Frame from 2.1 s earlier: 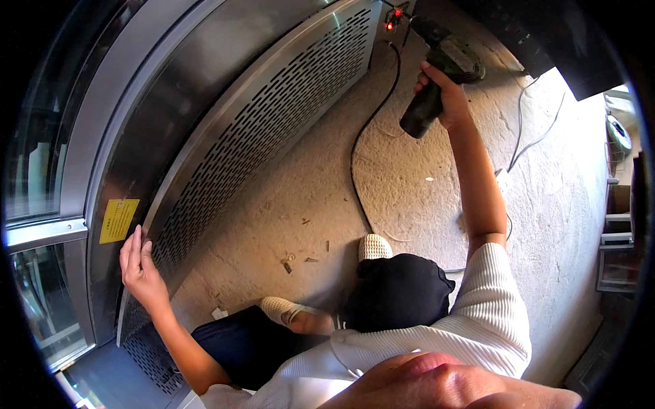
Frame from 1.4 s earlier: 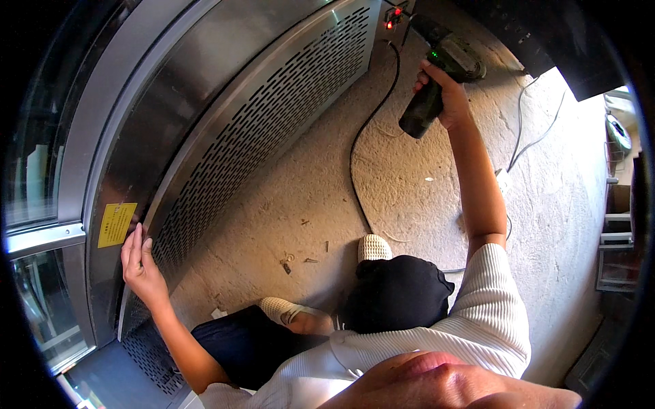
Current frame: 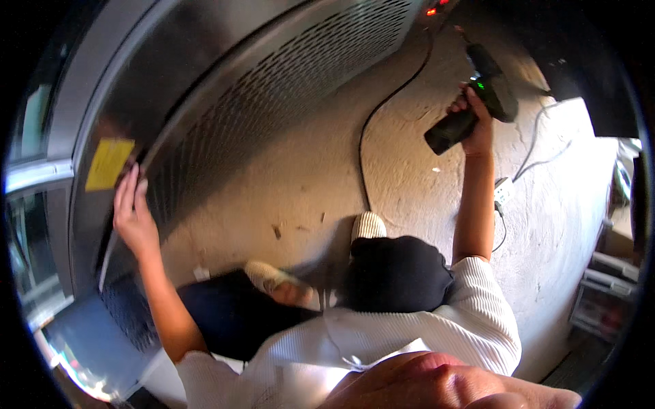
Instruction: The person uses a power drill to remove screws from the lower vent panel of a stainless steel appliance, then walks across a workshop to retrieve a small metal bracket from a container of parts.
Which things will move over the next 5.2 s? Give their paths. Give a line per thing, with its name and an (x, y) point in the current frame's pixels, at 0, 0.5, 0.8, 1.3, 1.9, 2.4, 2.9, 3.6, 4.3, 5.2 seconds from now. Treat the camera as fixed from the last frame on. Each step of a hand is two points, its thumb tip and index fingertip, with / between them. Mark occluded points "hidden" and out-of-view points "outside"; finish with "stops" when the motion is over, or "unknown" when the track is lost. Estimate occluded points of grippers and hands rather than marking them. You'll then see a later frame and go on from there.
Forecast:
green cordless drill: (487, 94) (445, 122) (405, 141) (374, 161) (364, 176) (354, 182) (356, 178) (257, 209) (217, 241) (172, 263)
perforated steel vent panel: (256, 92) (178, 186) (221, 117) stops
small metal screw: (284, 221) (284, 221) (284, 221) hidden hidden (269, 177) (269, 174) (181, 229) (149, 230) (119, 224)
left hand: (139, 183)/(135, 167) (152, 185)/(143, 172) (265, 208)/(259, 200) (307, 230)/(305, 225) (295, 206)/(293, 202) (269, 181)/(276, 177) (271, 177)/(279, 172) (186, 229)/(191, 223) (155, 234)/(158, 224) (125, 227)/(130, 222)
right hand: (470, 92)/(461, 86) (431, 131)/(420, 126) (389, 157)/(382, 153) (361, 184)/(358, 179) (355, 201)/(353, 195) (346, 209)/(344, 203) (348, 205)/(345, 199) (268, 222)/(257, 214) (240, 245)/(209, 235) (187, 275)/(163, 253)

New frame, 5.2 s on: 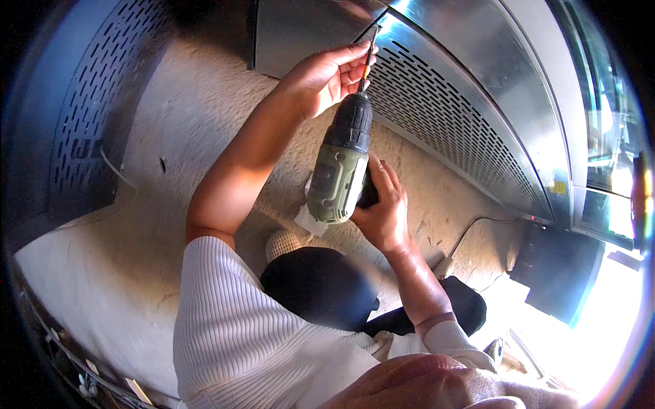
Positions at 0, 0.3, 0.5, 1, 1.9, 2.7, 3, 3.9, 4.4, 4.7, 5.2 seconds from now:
green cordless drill: (341, 166) (336, 167) (333, 165) (334, 144) (349, 144) (358, 142) (356, 142) (326, 146) (321, 155) (321, 149) (324, 138)
perforated steel vent panel: (450, 121) (450, 121) (450, 121) (449, 113) (457, 113) (455, 116) (453, 118) (454, 115) (449, 109) (454, 108) (469, 115)
small metal screw: (376, 34) (376, 31) (374, 31) (375, 24) (384, 24) (388, 27) (384, 29) (375, 35) (373, 35) (378, 29) (381, 21)
left hand: (363, 44)/(370, 55) (361, 38)/(371, 50) (359, 40)/(369, 51) (337, 68)/(346, 71) (311, 80)/(322, 83) (329, 72)/(336, 68) (341, 58)/(346, 55) (370, 45)/(362, 30) (378, 41)/(366, 37) (382, 36)/(373, 42) (379, 19)/(368, 29)
right hand: (342, 202)/(364, 150) (331, 204)/(355, 149) (328, 201)/(353, 146) (332, 186)/(356, 131) (320, 191)/(351, 143) (325, 192)/(355, 142) (326, 190)/(355, 138) (338, 177)/(356, 132) (337, 185)/(353, 134) (335, 187)/(356, 130) (345, 174)/(362, 121)

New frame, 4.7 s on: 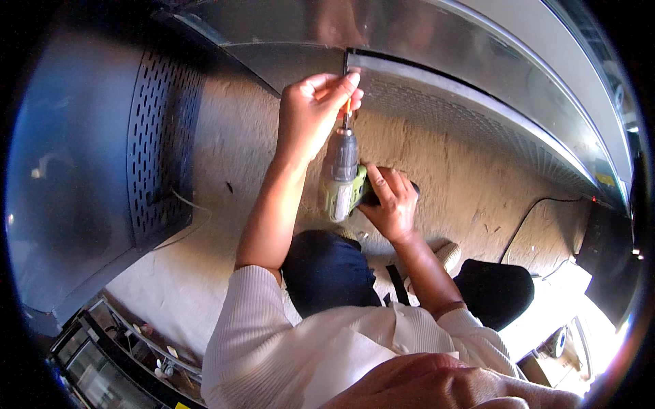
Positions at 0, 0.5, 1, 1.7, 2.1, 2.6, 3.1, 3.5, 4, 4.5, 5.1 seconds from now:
green cordless drill: (343, 179) (339, 174) (349, 186) (348, 182) (349, 184) (357, 181) (358, 178) (350, 180) (354, 180) (344, 195) (351, 191)
perforated steel vent panel: (466, 112) (476, 125) (485, 130) (485, 130) (485, 130) (485, 130) (486, 126) (487, 106) (482, 109) (474, 112) (473, 107)
small metal screw: (354, 71) (351, 64) (346, 60) (344, 56) (344, 57) (345, 56) (351, 60) (356, 57) (360, 58) (349, 76) (347, 68)
left hand: (356, 79)/(356, 82) (344, 69)/(346, 72) (337, 68)/(346, 70) (338, 63)/(343, 63) (340, 62)/(342, 63) (338, 60)/(344, 62) (343, 110)/(354, 107) (341, 96)/(355, 97) (344, 95)/(356, 105) (343, 92)/(360, 92) (334, 91)/(357, 90)
right hand: (364, 206)/(366, 161) (366, 196)/(365, 156) (366, 211)/(372, 170) (366, 211)/(375, 164) (366, 211)/(373, 166) (357, 218)/(369, 171) (357, 213)/(372, 167) (354, 208)/(369, 162) (357, 206)/(369, 160) (355, 216)/(364, 173) (348, 215)/(355, 174)

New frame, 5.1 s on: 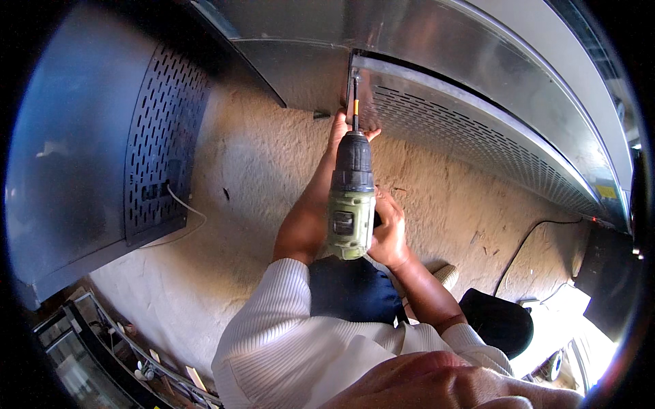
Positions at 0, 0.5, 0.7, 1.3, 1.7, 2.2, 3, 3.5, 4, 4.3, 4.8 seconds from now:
green cordless drill: (352, 201) (343, 203) (340, 197) (337, 196) (336, 194) (346, 190) (356, 176) (366, 173) (374, 175) (374, 171) (369, 172)
perforated steel vent panel: (476, 127) (474, 132) (474, 133) (466, 132) (465, 132) (477, 122) (490, 124) (496, 122) (505, 124) (502, 123) (502, 115)
small metal screw: (356, 78) (356, 80) (359, 81) (355, 79) (357, 76) (360, 69) (371, 67) (369, 62) (371, 62) (373, 60) (367, 62)
left hand: (340, 106)/(362, 107) (345, 108)/(359, 106) (342, 111)/(358, 108) (342, 112)/(359, 110) (342, 111)/(361, 110) (343, 113)/(358, 112) (357, 109)/(371, 108) (368, 101)/(377, 100) stops
right hand: (347, 227)/(358, 184) (346, 227)/(362, 183) (352, 221)/(364, 178) (354, 219)/(364, 174) (351, 219)/(362, 172) (332, 220)/(344, 198) (330, 209)/(345, 178) (337, 203)/(352, 184) (340, 198)/(357, 181) (340, 197)/(358, 177) (333, 200)/(351, 182)

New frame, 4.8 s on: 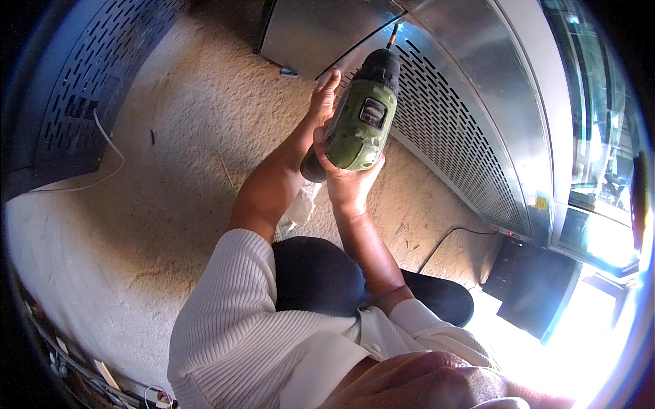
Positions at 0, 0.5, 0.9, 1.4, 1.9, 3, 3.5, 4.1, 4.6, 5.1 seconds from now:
green cordless drill: (363, 116) (333, 157) (401, 184) (421, 215) (484, 249) (506, 254) stops
perforated steel vent panel: (450, 123) (443, 116) (448, 130) (448, 130) (448, 130) (502, 207) stops
left hand: (342, 70)/(341, 75) (339, 73)/(322, 77) (391, 41)/(380, 23) (361, 21)/(345, 10) (489, 205)/(498, 207) (526, 230)/(531, 235) stops
right hand: (315, 137)/(335, 124) (313, 180)/(340, 147) (388, 206)/(400, 174) (419, 238)/(432, 204) (476, 253)/(479, 249) (508, 249)/(505, 246) (509, 248)/(507, 245) stops

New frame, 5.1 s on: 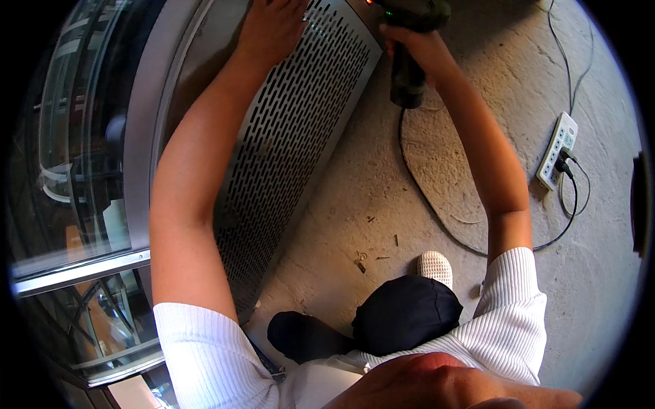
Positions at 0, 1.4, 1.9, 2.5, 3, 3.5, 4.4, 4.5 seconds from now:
green cordless drill: (413, 20) (407, 18) (443, 126) (433, 170) (419, 203) (422, 219) (432, 226) (432, 226)
perforated steel vent panel: (281, 133) (287, 137) (239, 261) stops
small metal screw: hidden hidden hidden hidden (363, 256) (364, 242) (365, 206) (365, 206)
left hand: (303, 19)/outside (295, 19)/outside (341, 144)/(343, 135) (305, 197)/(304, 188) (329, 225)/(331, 223) (397, 248)/(391, 243) (363, 208)/(366, 206) (363, 207)/(366, 206)
right hand: (384, 30)/(387, 28) (383, 26)/(385, 24) (422, 139)/(426, 137) (418, 186)/(422, 184) (407, 219)/(409, 215) (412, 237)/(413, 235) (417, 248)/(416, 241) (417, 248)/(416, 241)

